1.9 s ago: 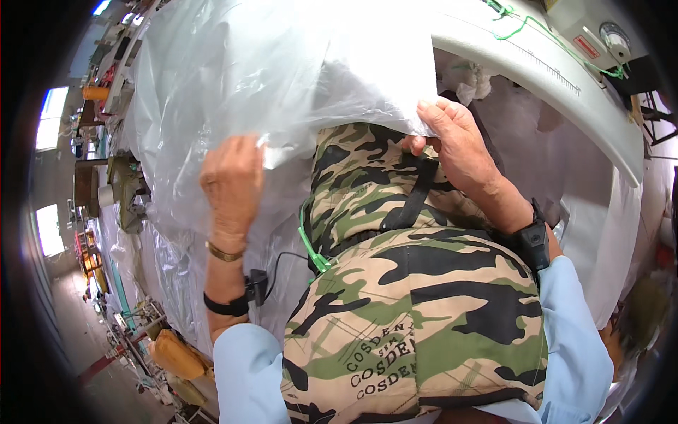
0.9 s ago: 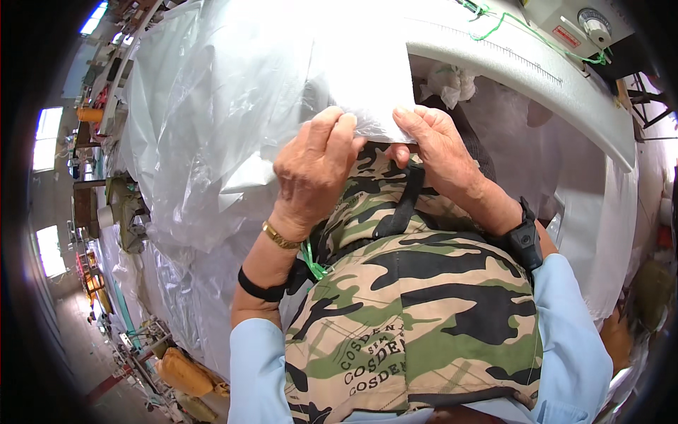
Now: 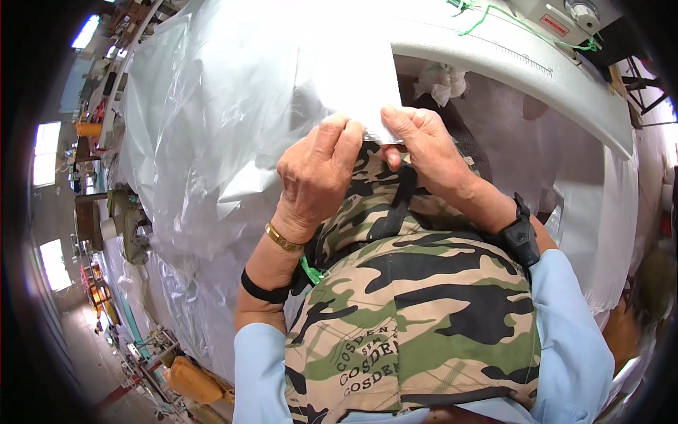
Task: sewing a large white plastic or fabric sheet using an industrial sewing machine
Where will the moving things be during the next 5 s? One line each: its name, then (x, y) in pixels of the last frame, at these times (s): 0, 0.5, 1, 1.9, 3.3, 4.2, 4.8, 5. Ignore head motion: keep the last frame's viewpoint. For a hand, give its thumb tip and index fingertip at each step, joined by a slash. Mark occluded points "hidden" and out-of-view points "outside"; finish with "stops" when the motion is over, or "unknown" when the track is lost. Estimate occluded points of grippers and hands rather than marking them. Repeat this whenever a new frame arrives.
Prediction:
large translucent white plastic sheet: (252, 101) (255, 94) (253, 105) (251, 99) (246, 119) (238, 117) (242, 121) (245, 116)
left hand: (355, 138)/(356, 124) (354, 149)/(362, 131) (358, 157)/(365, 143) (301, 155)/(303, 141) (371, 137)/(395, 163) (382, 127)/(373, 110) (374, 128)/(372, 113) (376, 138)/(388, 132)
right hand: (385, 106)/(374, 141) (390, 103)/(375, 142) (376, 114)/(375, 148) (389, 127)/(376, 140) (393, 130)/(384, 144) (388, 148)/(405, 156) (382, 132)/(404, 132) (375, 108)/(380, 129)

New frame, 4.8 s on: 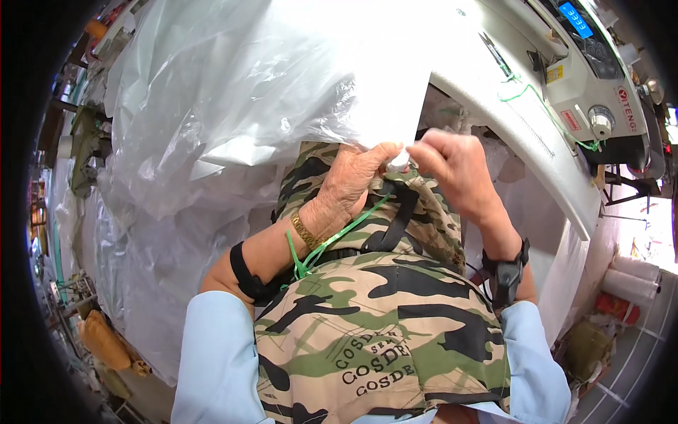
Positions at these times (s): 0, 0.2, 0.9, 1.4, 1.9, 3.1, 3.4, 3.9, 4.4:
large translucent white plastic sheet: (270, 79) (277, 77) (307, 23) (307, 10) outside (276, 3) outside (274, 4) (271, 5)
left hand: (399, 144)/(398, 129) (397, 154)/(406, 152) (375, 154)/(387, 149) (362, 141)/(361, 144) (385, 71)/(383, 73) (425, 11)/(417, 11) (425, 6)/(416, 7) (426, 10)/(417, 3) (423, 8)/(420, 4)
right hand: (407, 151)/(420, 157) (408, 126)/(400, 146) (393, 113)/(399, 129) (410, 34)/(424, 19) (407, 38)/(423, 13) (431, 14)/(433, 16) (435, 8)/(437, 13) (437, 14)/(440, 14) (436, 19)/(437, 14)

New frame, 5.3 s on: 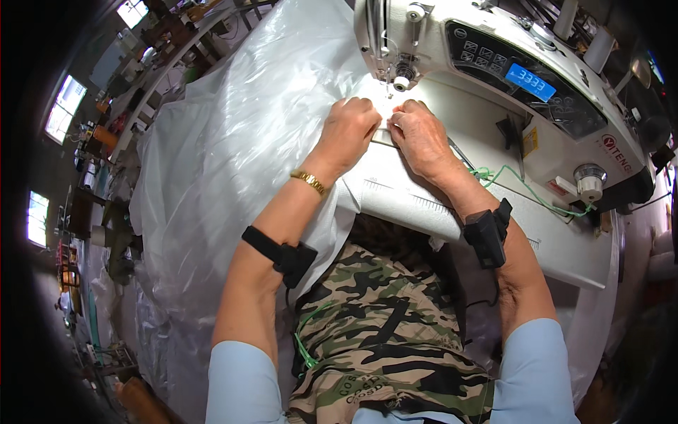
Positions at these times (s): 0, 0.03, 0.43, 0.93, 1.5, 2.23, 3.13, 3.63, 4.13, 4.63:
large translucent white plastic sheet: (242, 164) (241, 162) (256, 140) (253, 144) (254, 143) (265, 133) (252, 235) stops
left hand: (377, 124)/(374, 120) (377, 125)/(376, 121) (370, 124)/(372, 122) (367, 117)/(370, 113) (370, 112)/(372, 108) (362, 109)/(370, 105) (456, 267)/(453, 240) (449, 279)/(442, 253) (455, 286)/(445, 255) (464, 299)/(446, 273)
right hand: (392, 127)/(394, 124) (393, 127)/(394, 124) (395, 135)/(391, 130) (397, 134)/(393, 127) (395, 130)/(397, 125) (389, 122)/(393, 120) (423, 82)/(418, 88) (408, 91)/(401, 97) (406, 106)/(398, 110) (374, 144)/(386, 139)

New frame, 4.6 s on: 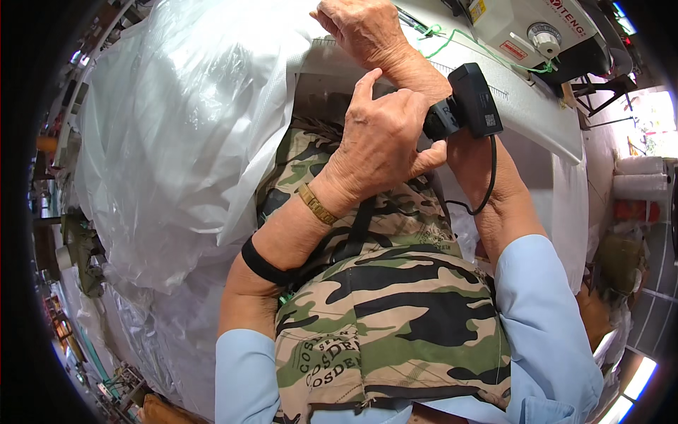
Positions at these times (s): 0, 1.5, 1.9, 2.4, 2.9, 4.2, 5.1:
large translucent white plastic sheet: (191, 122) (177, 100) (160, 108) (199, 82) (149, 159) (156, 150) (159, 147)
left hand: (446, 143)/(418, 116) (165, 186)/(166, 175) (101, 118)/(88, 114) (129, 134)/(131, 138) unknown
right hand: (317, 14)/(329, 9) (288, 104)/(295, 102) (281, 118)/(278, 123) (275, 88)/(272, 92) (267, 178)/(267, 194) (303, 175)/(292, 174) (302, 192)/(291, 190)

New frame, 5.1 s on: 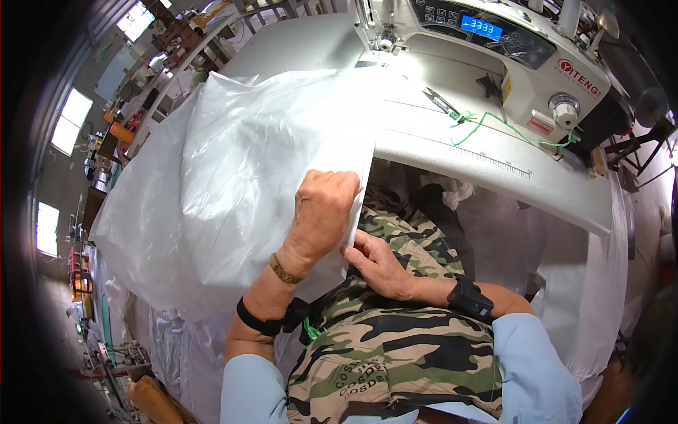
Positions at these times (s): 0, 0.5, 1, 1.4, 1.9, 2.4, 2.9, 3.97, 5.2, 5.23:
large translucent white plastic sheet: (238, 191) (237, 191) (239, 184) (243, 170) (237, 184) (238, 174) (237, 146) (228, 171) (236, 176) (235, 175)
left hand: (356, 187)/(350, 192) (357, 196)/(354, 198) (347, 210)/(351, 187) (355, 217)/(355, 195) (356, 213)/(362, 196) (354, 202)/(360, 188) (359, 122)/(360, 116) (303, 118)/(298, 106) (315, 192)/(308, 187) (318, 195)/(310, 189)
right hand: (342, 248)/(335, 245) (338, 264)/(348, 260) (380, 122)/(384, 119) (366, 112)/(371, 104) (370, 112)/(377, 102) (362, 119)/(379, 100) (364, 111)/(370, 97) (334, 219)/(330, 210) (363, 275)/(373, 269) (363, 275)/(373, 269)

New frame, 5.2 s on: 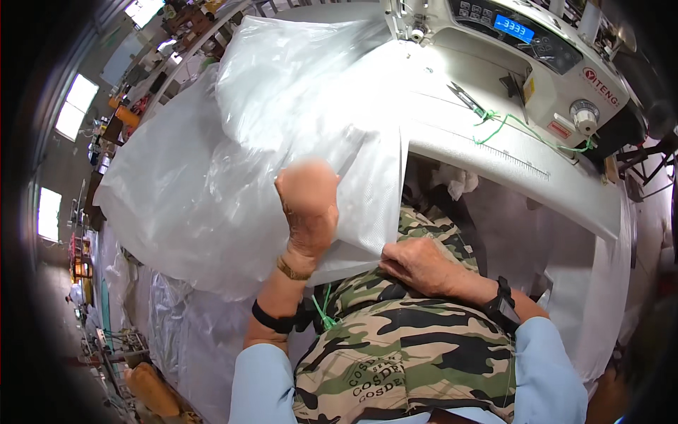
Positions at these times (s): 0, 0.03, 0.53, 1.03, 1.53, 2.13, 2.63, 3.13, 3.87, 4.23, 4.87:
large translucent white plastic sheet: (254, 159) (254, 158) (255, 157) (256, 161) (257, 162) (250, 164) (271, 153) (272, 128) (270, 110) (255, 126) (241, 145)
left hand: (338, 180)/(331, 174) (340, 183)/(333, 176) (343, 185)/(338, 187) (377, 219)/(376, 219) (371, 228)/(373, 225) (359, 227)/(360, 196) (384, 232)/(391, 218) (370, 188)/(375, 179) (383, 92)/(382, 84) (303, 108)/(301, 98) (306, 105)/(303, 93)
right hand: (382, 267)/(392, 261) (381, 267)/(392, 261) (379, 266)/(390, 261) (374, 274)/(383, 268) (373, 282)/(376, 276) (348, 227)/(345, 216) (402, 101)/(405, 93) (391, 104)/(397, 81) (400, 95)/(390, 83) (403, 88)/(401, 80) (311, 203)/(308, 197)

